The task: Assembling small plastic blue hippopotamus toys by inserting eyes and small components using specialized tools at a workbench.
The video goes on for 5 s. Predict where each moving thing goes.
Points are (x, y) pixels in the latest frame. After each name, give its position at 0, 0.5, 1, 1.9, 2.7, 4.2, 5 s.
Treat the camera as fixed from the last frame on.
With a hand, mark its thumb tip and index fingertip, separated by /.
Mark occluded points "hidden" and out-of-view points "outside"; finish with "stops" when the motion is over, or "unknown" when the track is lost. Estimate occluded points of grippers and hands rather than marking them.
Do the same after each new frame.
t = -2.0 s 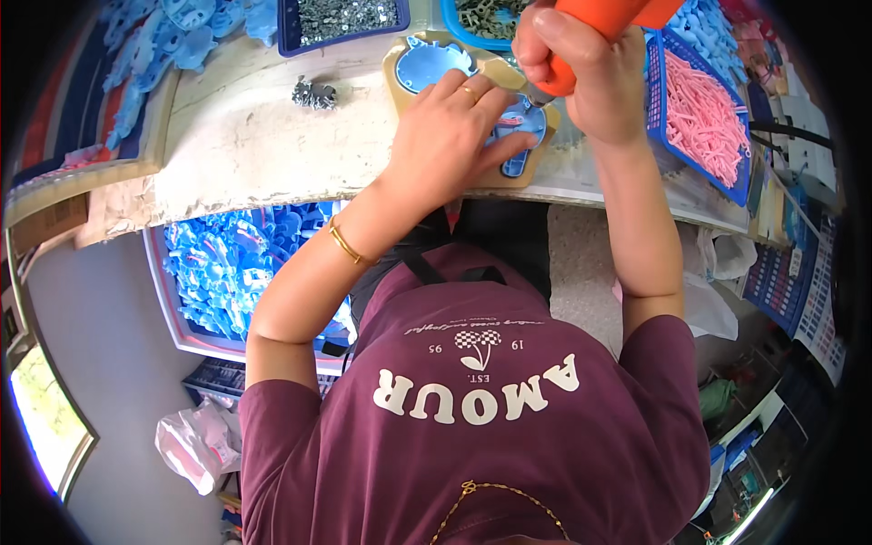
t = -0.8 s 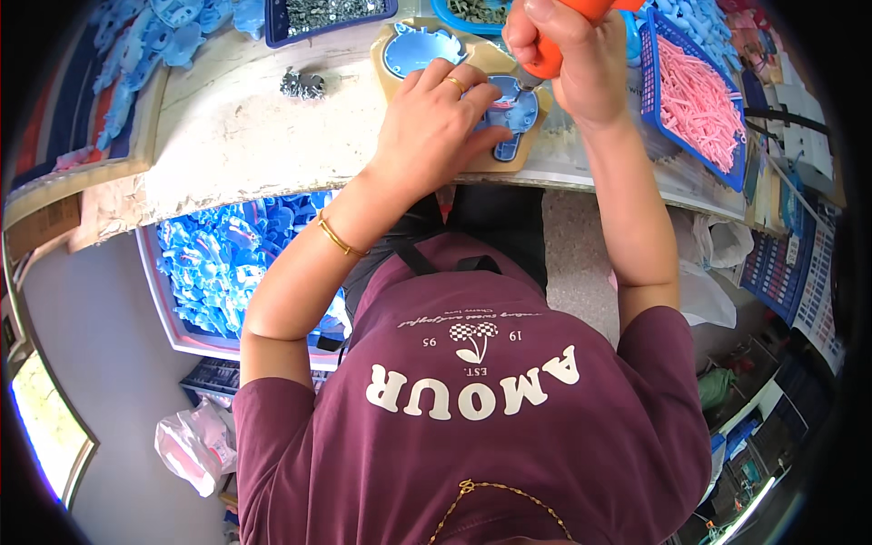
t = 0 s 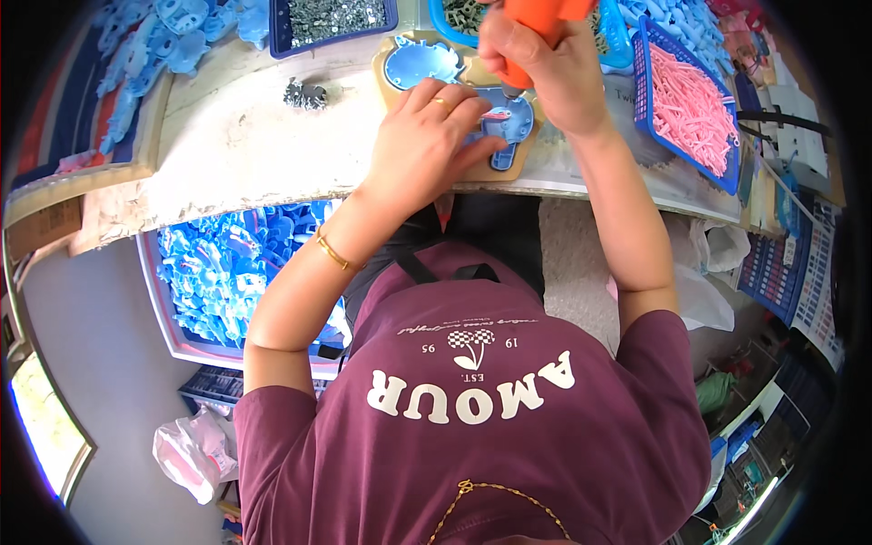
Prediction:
blue toy half with pink lever: (493, 113) (493, 113) (493, 113) (442, 134) hidden hidden hidden
small blue toy leg: hidden hidden hidden hidden outside (444, 135) (437, 153)
left hand: (493, 145)/(483, 114) (445, 163)/(449, 138) (456, 158)/(463, 123) (388, 182)/(392, 168) (416, 179)/(436, 134) (441, 180)/(450, 150) outside

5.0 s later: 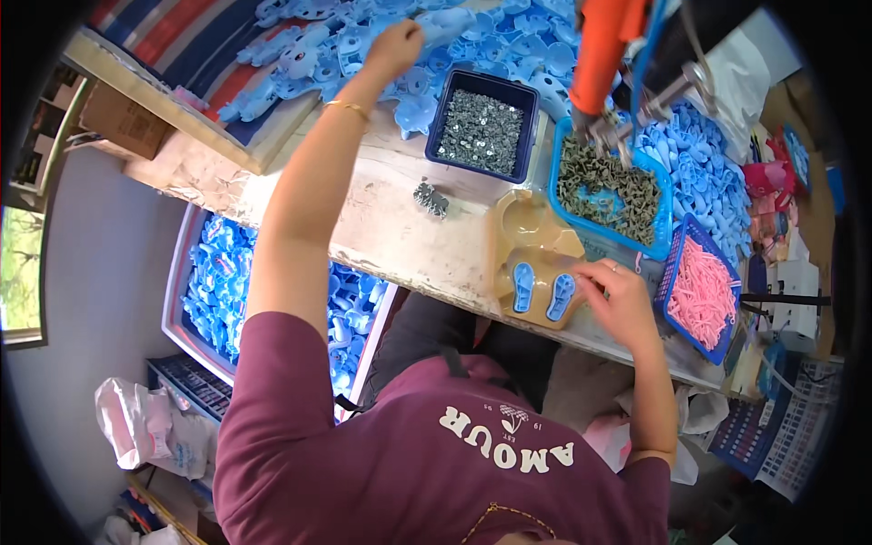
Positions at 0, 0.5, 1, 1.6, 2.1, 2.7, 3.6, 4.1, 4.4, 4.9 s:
blue toy body shell: (439, 27) (403, 115) (404, 193) (542, 252) (557, 262) (540, 257) (529, 265) stops
blue toy shell with face: hidden (423, 63) (423, 63) (423, 63) (435, 47) (448, 108) (447, 117) (450, 121) (449, 125) (433, 105)
left hand: (421, 35)/(421, 31) (382, 102)/(381, 103) (397, 228)/(398, 217) (456, 206)/(444, 170) (436, 62)/(439, 62) (459, 129)/(460, 120) (442, 138)/(458, 128) (444, 141)/(461, 134) (442, 142)/(458, 136) (423, 124)/(431, 113)
right hand: (579, 283)/(576, 271) (569, 268)/(566, 259) (536, 278)/(536, 245) (546, 315)/(558, 249) (555, 322)/(573, 259) (541, 316)/(556, 252) (529, 323)/(547, 259) stops

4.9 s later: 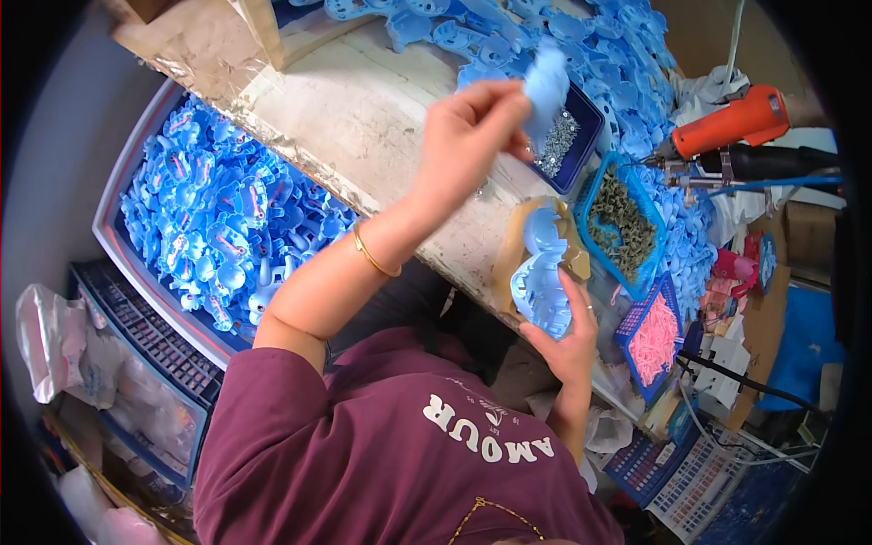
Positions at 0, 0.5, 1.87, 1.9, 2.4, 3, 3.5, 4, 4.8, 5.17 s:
blue toy body shell: (542, 272) (602, 282) (548, 272) (549, 272) (542, 271) stops
blue toy shell with face: (545, 90) (411, 10) hidden hidden hidden hidden hidden hidden hidden hidden
small olive plastic clip: hidden hidden hidden hidden (638, 222) (607, 275) (585, 275) (579, 281) (570, 291) (564, 285)
pink plastic lever: hidden hidden hidden hidden hidden hidden (640, 345) (597, 297) (583, 301) (572, 292)
left hand: (520, 100)/(525, 92) (376, 18)/(374, 6) (529, 296)/(561, 263) (530, 297)/(563, 264) (552, 288)/(578, 258) (598, 268)/(594, 260) (575, 265)/(575, 255) (582, 261)/(571, 260) (573, 273)/(561, 273) (568, 264)/(558, 261)
right hand: (522, 326)/(558, 272) (571, 329)/(614, 287) (595, 246)/(600, 231) (598, 235)/(603, 220) (612, 227)/(616, 209) (616, 292)/(611, 277) (636, 340)/(638, 335) (585, 298)/(589, 286) (573, 299)/(578, 287) (560, 293)/(566, 280)

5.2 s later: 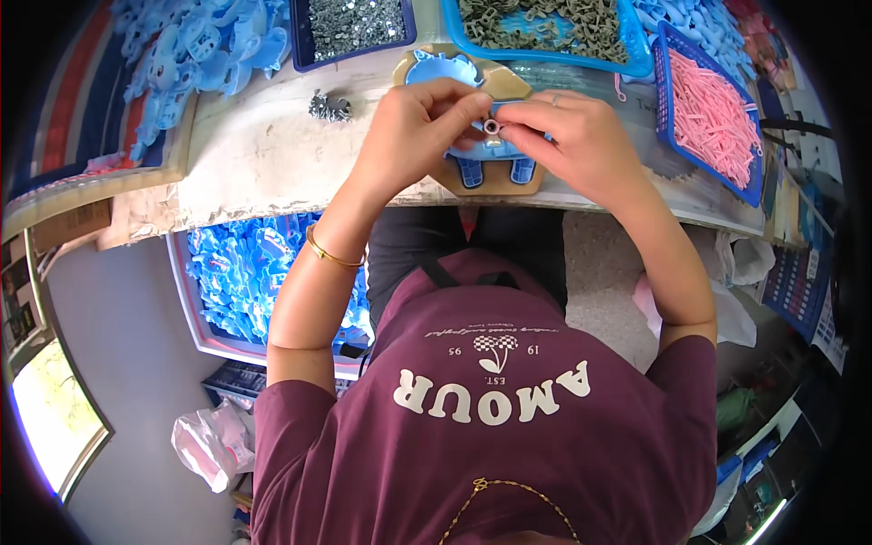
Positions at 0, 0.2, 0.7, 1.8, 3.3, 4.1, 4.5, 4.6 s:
orange electric screwdriver: hidden hidden hidden hidden outside (496, 9) (494, 22) (500, 26)
small olive plastic clip: (488, 127) (466, 131) hidden (465, 133) stops
pink plastic lever: (500, 127) (477, 133) (485, 131) (505, 128) stops
left hand: (483, 100)/(484, 103) (414, 83)/(413, 72) (468, 171)/(467, 145) (440, 121)/(441, 100) (378, 19)/(378, 9) (486, 102)/(470, 89) (487, 107)/(474, 94) (490, 115)/(478, 99)
right hand: (511, 135)/(504, 116) (489, 137)/(483, 125) (493, 133)/(488, 121) unknown

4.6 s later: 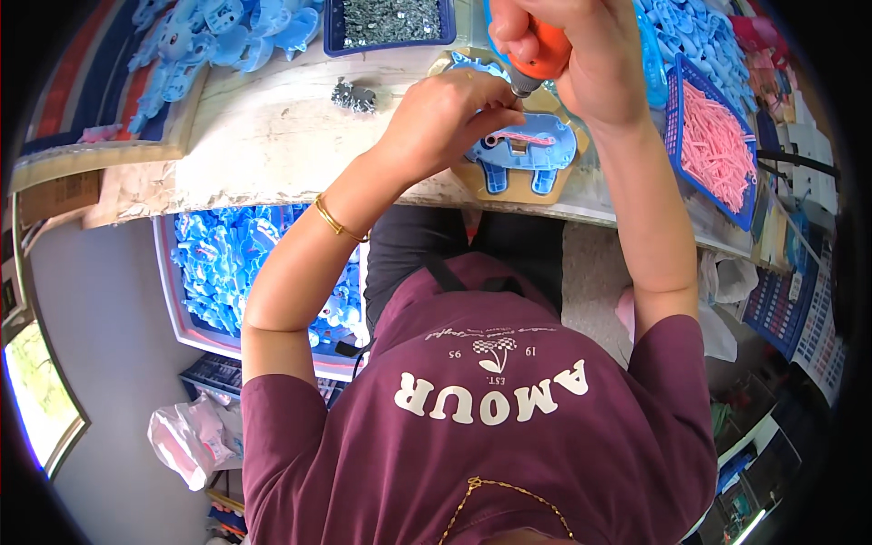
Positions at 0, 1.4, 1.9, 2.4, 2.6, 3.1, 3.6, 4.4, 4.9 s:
orange electric screwdriver: (545, 41) (521, 2) outside stops
black and silver driver with blue hose: hidden hidden hidden (578, 30) (579, 40) (547, 56) outside hidden hidden
small blue toy leg: (496, 178) (496, 178) (496, 178) (496, 178) (496, 178) (496, 178) (460, 190) hidden hidden
small blue toy leg: (544, 180) (544, 180) (544, 180) (544, 180) (544, 180) (544, 180) (525, 195) hidden hidden
pink plastic lever: (522, 138) (522, 138) (522, 138) (522, 138) (522, 138) (522, 138) (495, 144) hidden hidden
small blue toy leg: hidden hidden hidden hidden hidden hidden hidden (636, 26) (602, 122)
left hand: (518, 124)/(507, 107) (519, 173)/(523, 146) (484, 168)/(496, 144) (490, 179)/(500, 149) (493, 177)/(500, 152) (489, 178)/(496, 155) (443, 173)/(447, 159) (461, 186)/(487, 131) (525, 164)/(565, 140)
right hand: outside (506, 33)/outside unknown

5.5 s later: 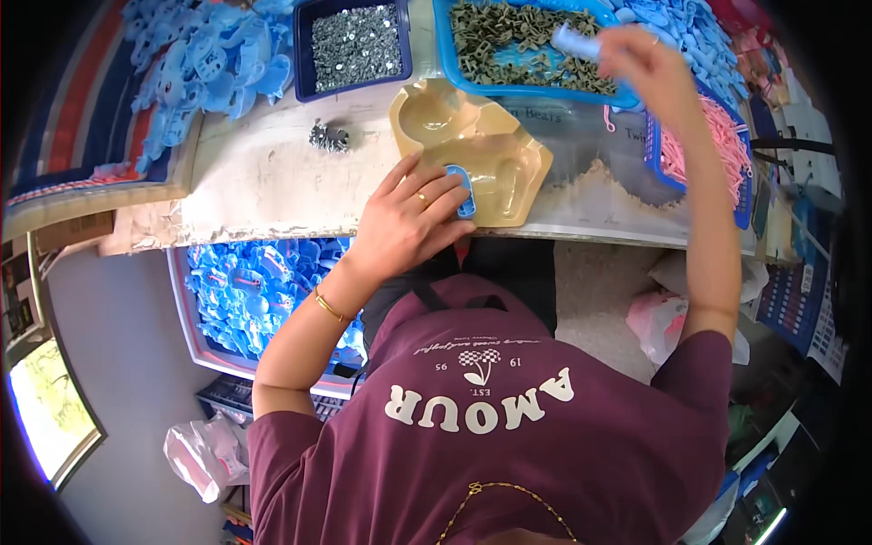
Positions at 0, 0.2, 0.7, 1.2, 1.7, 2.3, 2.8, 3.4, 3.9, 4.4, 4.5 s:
small blue toy leg: (578, 44) (526, 179) (516, 182) (516, 204) stops
blue toy body shell: hidden hidden (231, 76) (273, 170) (469, 154) (495, 155) stops
small olive plastic clip: hidden hidden hidden hidden hidden hidden hidden (533, 39) (522, 120) (508, 148) (508, 150)
left hand: (460, 218)/(463, 192) (473, 220)/(471, 191) (280, 70)/(265, 57) (272, 213)/(266, 194) (455, 204)/(467, 159) (509, 194)/(509, 136) (499, 187)/(503, 139) (499, 177)/(503, 138) (534, 145)/(539, 111) (505, 146)/(507, 132) (504, 145)/(507, 134)
right hand: (607, 63)/(604, 53) (538, 207)/(542, 192) (516, 206)/(522, 198) (466, 205)/(450, 180) (524, 192)/(502, 125) (532, 191)/(524, 134) (537, 95)/(534, 78) (538, 41)/(531, 38) (535, 116)/(521, 123) (688, 131)/(690, 120) (679, 129)/(683, 123)

